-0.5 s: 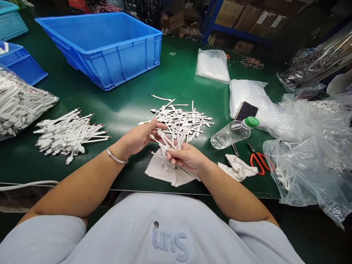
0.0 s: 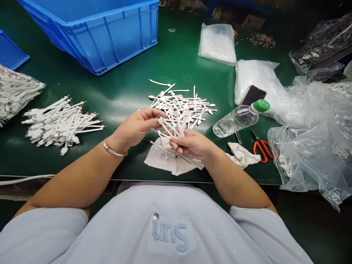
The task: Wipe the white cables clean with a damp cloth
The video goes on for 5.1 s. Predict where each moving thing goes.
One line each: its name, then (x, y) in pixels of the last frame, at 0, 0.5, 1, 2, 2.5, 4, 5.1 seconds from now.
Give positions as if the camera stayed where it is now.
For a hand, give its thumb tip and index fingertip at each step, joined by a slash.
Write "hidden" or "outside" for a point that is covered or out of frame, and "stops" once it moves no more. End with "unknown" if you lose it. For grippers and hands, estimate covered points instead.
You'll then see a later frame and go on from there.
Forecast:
bunch of short white cables: (175, 129) (180, 122) (182, 120) (170, 135) (164, 134) hidden hidden
crumpled white wiping rag: (243, 155) (243, 155) (243, 155) (243, 155) (243, 155) (240, 158) (267, 172)
left hand: (167, 122)/(166, 118) (171, 130)/(173, 128) (162, 124)/(166, 116) (176, 133)/(186, 132) (176, 135)/(179, 138) (156, 125)/(159, 127) (160, 123)/(160, 126)
right hand: (170, 140)/(167, 141) (170, 136)/(173, 140) (180, 125)/(180, 127) (164, 146)/(166, 157) (162, 145)/(165, 157) (241, 149)/(244, 151) (305, 169)/(287, 160)

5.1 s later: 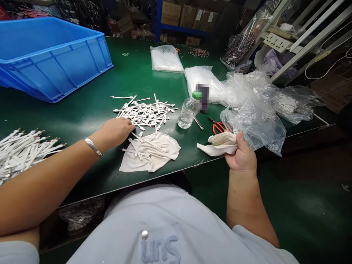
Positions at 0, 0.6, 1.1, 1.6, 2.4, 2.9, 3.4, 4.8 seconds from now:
crumpled white wiping rag: (221, 144) (224, 139) (221, 140) (213, 140) (168, 150) (169, 152) (162, 181) (228, 103)
left hand: (128, 131)/(130, 134) (121, 132)/(119, 138) (119, 132)/(115, 138) (153, 148)/(154, 150) (160, 150)/(156, 147) (153, 138)/(146, 149) (168, 159)/(160, 167) (160, 187)/(161, 194)
right hand: (240, 132)/(231, 130) (232, 135)/(233, 133) (228, 136)/(229, 133) (218, 137)/(218, 134) (183, 153)/(181, 140) (187, 161)/(185, 153) (151, 177)/(148, 173) (215, 102)/(224, 112)

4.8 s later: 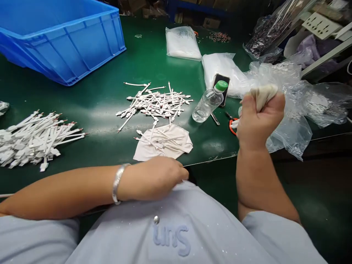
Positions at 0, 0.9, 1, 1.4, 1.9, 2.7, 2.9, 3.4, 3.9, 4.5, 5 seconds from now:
crumpled white wiping rag: (263, 96) (230, 116) (231, 111) (236, 89) (186, 148) (173, 155) (187, 150) (175, 155) (187, 150) (188, 148) (187, 155)
clear bottle with green cap: (209, 103) (221, 104) (220, 104) (214, 105) stops
short white cable: hidden hidden hidden (172, 147) (169, 149) (165, 150) (170, 149) (167, 151) (170, 149) (171, 151) (170, 153)
left hand: (175, 179)/(176, 187) (153, 121)/(156, 118) (155, 115)/(156, 112) (171, 146)/(168, 143) (161, 154)/(159, 153) (161, 152)/(159, 156) stops
right hand: (247, 94)/(255, 107) (245, 86)/(244, 96) unknown

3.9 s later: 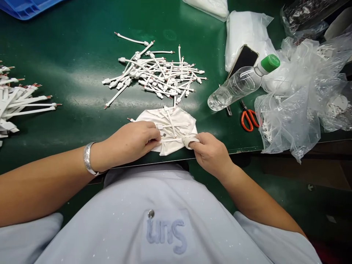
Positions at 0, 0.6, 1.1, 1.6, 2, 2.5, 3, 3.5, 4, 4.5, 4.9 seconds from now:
crumpled white wiping rag: (190, 141) (192, 139) (188, 147) (177, 148) (197, 138) (198, 138) (201, 137) (202, 137) (204, 139) (171, 137) (167, 137)
short white cable: (171, 139) (172, 142) (171, 144) (167, 143) (175, 141) (41, 107) (35, 113) stops
left hand: (158, 142)/(156, 145) (158, 143)/(158, 147) (159, 141)/(157, 146) (160, 141)/(159, 143) (157, 145)/(155, 150) (23, 126)/(36, 118) (150, 135)/(152, 137) (163, 134)/(160, 140) (149, 149)/(157, 150) (143, 146)/(146, 147) (142, 147)/(149, 144)
right hand: (198, 144)/(188, 147) (197, 145)/(185, 145) (194, 150)/(189, 156) (179, 148)/(179, 153) (197, 143)/(189, 142) (196, 142)/(190, 142) (199, 141)/(192, 137) (200, 141)/(193, 137) (202, 143)/(195, 139) (178, 141)/(165, 142) (173, 141)/(163, 144)

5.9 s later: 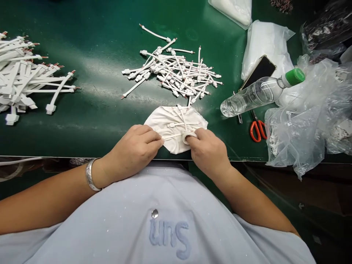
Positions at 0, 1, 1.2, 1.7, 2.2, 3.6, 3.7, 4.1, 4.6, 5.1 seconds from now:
crumpled white wiping rag: (188, 136) (171, 141) (170, 140) (190, 136) (186, 147) (178, 139) (188, 138) (182, 137) (217, 133) (216, 135)
short white cable: (173, 137) (165, 139) (166, 139) (174, 138) (178, 136) (169, 136) (172, 137) (171, 137) hidden hidden
left hand: (160, 145)/(162, 146) (160, 145)/(163, 146) (160, 145)/(162, 147) (162, 145)/(162, 146) (163, 136)/(163, 139) (161, 137)/(159, 139) (160, 137)/(159, 139) (160, 137)/(158, 141) (188, 142)/(185, 143) (193, 133)/(192, 133)
right hand: (191, 141)/(184, 145) (183, 144)/(176, 148) (174, 142)/(169, 147) (200, 142)/(190, 143) (190, 149)/(183, 155) (182, 143)/(178, 146) (192, 142)/(186, 145) (183, 143)/(177, 146) (210, 138)/(209, 125) (210, 139)/(208, 127)

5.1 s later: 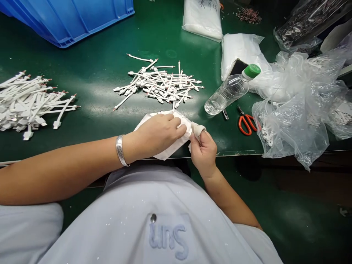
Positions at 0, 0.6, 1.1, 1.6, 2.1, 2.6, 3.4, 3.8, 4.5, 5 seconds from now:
crumpled white wiping rag: (197, 131) (181, 136) (174, 143) (208, 139) (175, 150) (174, 154) (171, 151) (178, 153) (187, 144) (184, 152)
short white cable: hidden (158, 138) (158, 138) (158, 138) (161, 142) (159, 142) (160, 141) (162, 141) (164, 141) (160, 140)
left hand: (175, 131)/(176, 133) (154, 109)/(160, 113) (154, 112)/(155, 117) (145, 124)/(147, 129) (146, 150)/(151, 148) (146, 149)/(150, 150) (146, 150)/(150, 151) (146, 149)/(151, 151) (151, 146)/(151, 148) (142, 149)/(147, 149)
right hand: (193, 136)/(189, 125) (182, 143)/(171, 142) (179, 147)/(169, 147) (197, 142)/(197, 133) (177, 151)/(170, 156) (177, 153)/(178, 161) (173, 151)/(176, 159) (178, 153)/(180, 161) (191, 148)/(182, 153) (187, 153)/(181, 159)

